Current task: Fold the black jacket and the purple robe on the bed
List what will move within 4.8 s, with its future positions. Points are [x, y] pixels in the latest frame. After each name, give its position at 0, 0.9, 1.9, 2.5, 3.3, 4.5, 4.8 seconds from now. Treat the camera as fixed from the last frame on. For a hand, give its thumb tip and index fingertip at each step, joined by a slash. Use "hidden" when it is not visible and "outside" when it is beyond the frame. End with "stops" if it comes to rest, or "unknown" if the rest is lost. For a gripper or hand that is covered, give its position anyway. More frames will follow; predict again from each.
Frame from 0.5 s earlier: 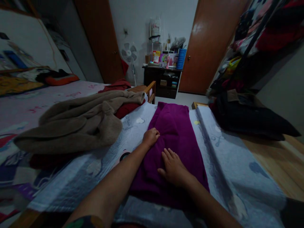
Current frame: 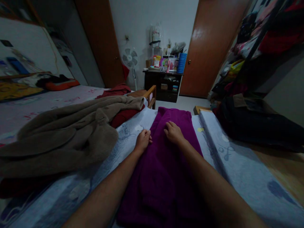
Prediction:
purple robe: [169, 153] [170, 147] hidden [172, 148] stops
left hand: [150, 131]/[150, 135] [167, 116]/[166, 113] unknown
right hand: [165, 130]/[165, 125] [161, 136]/[163, 127] [172, 132]/[172, 127] [172, 132]/[172, 127] [169, 133]/[172, 127] stops

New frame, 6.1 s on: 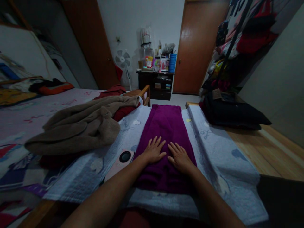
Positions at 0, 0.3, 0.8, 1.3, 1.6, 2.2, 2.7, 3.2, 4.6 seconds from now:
left hand: [166, 154]/[165, 141] [165, 154]/[165, 142] [161, 166]/[164, 156] [153, 189]/[161, 165] [151, 185]/[161, 165] [157, 181]/[161, 165] [157, 176]/[161, 162] [154, 163]/[154, 156] [157, 165]/[160, 158]
right hand: [168, 157]/[168, 146] [171, 164]/[169, 153] [171, 178]/[168, 166] [178, 186]/[170, 168] [175, 183]/[169, 167] [175, 181]/[168, 168] [174, 177]/[169, 165] [171, 177]/[165, 164] [189, 159]/[185, 153]

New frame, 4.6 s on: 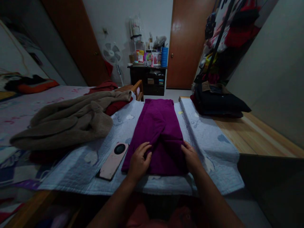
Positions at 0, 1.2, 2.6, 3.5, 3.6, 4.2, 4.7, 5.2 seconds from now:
left hand: [150, 152]/[153, 146] [175, 122]/[168, 119] [168, 129]/[166, 127] [170, 121]/[170, 120] [170, 121]/[168, 116] [161, 126]/[160, 116] [159, 130]/[151, 120] [162, 147]/[166, 137]
right hand: [179, 144]/[176, 140] [193, 150]/[190, 142] [170, 159]/[164, 151] [177, 154]/[173, 146] [175, 155]/[170, 146] [165, 160]/[159, 151] [173, 151]/[168, 146] [176, 154]/[179, 141]

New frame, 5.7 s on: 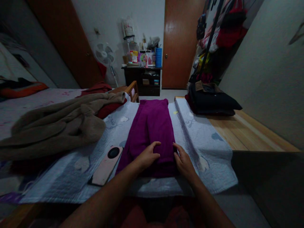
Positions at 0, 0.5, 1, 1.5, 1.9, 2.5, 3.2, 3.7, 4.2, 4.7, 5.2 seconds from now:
left hand: [159, 157]/[162, 144] [162, 163]/[163, 148] [161, 163]/[163, 149] [161, 164]/[163, 148] [161, 157]/[160, 147] [168, 159]/[166, 146] [159, 118]/[161, 113] [159, 115]/[159, 114] [165, 120]/[163, 113] [165, 119]/[162, 113] [164, 119]/[158, 111]
right hand: [175, 152]/[172, 143] [162, 155]/[164, 144] [175, 143]/[170, 139] [171, 140]/[167, 133] [170, 145]/[169, 137] [163, 132]/[164, 124] [163, 119]/[163, 113] [163, 119]/[161, 118] [164, 107]/[164, 106] [162, 102]/[162, 99] [161, 104]/[164, 100]

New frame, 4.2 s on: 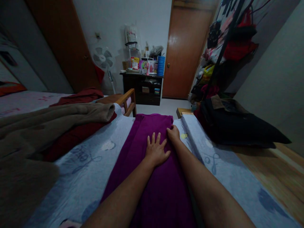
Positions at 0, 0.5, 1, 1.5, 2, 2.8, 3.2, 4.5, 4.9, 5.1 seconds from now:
left hand: [171, 152]/[167, 139] [171, 151]/[167, 139] [170, 150]/[161, 135] [169, 150]/[159, 136] [163, 146]/[158, 135] [166, 155]/[162, 143] [164, 197]/[168, 176] outside outside outside
right hand: [168, 128]/[169, 125] [165, 120]/[165, 115] [165, 122]/[168, 117] [157, 125]/[162, 120] [161, 130]/[162, 125] [167, 192]/[168, 171] [166, 219]/[167, 191] outside outside outside

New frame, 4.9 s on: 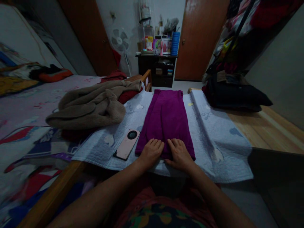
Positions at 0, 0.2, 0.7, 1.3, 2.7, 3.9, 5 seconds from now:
purple robe: [167, 119] [167, 120] [167, 120] [167, 120] [164, 121] [173, 105] [168, 104]
left hand: [161, 151]/[165, 146] [160, 153]/[163, 148] [159, 151]/[163, 148] [162, 130]/[165, 129] [172, 117]/[177, 115] [153, 92]/[161, 100] [157, 98]/[157, 97]
right hand: [166, 159]/[167, 140] [166, 158]/[166, 140] [167, 148]/[162, 139] [168, 145]/[163, 142] [177, 132]/[169, 129] [178, 83]/[176, 84] [171, 83]/[172, 78]

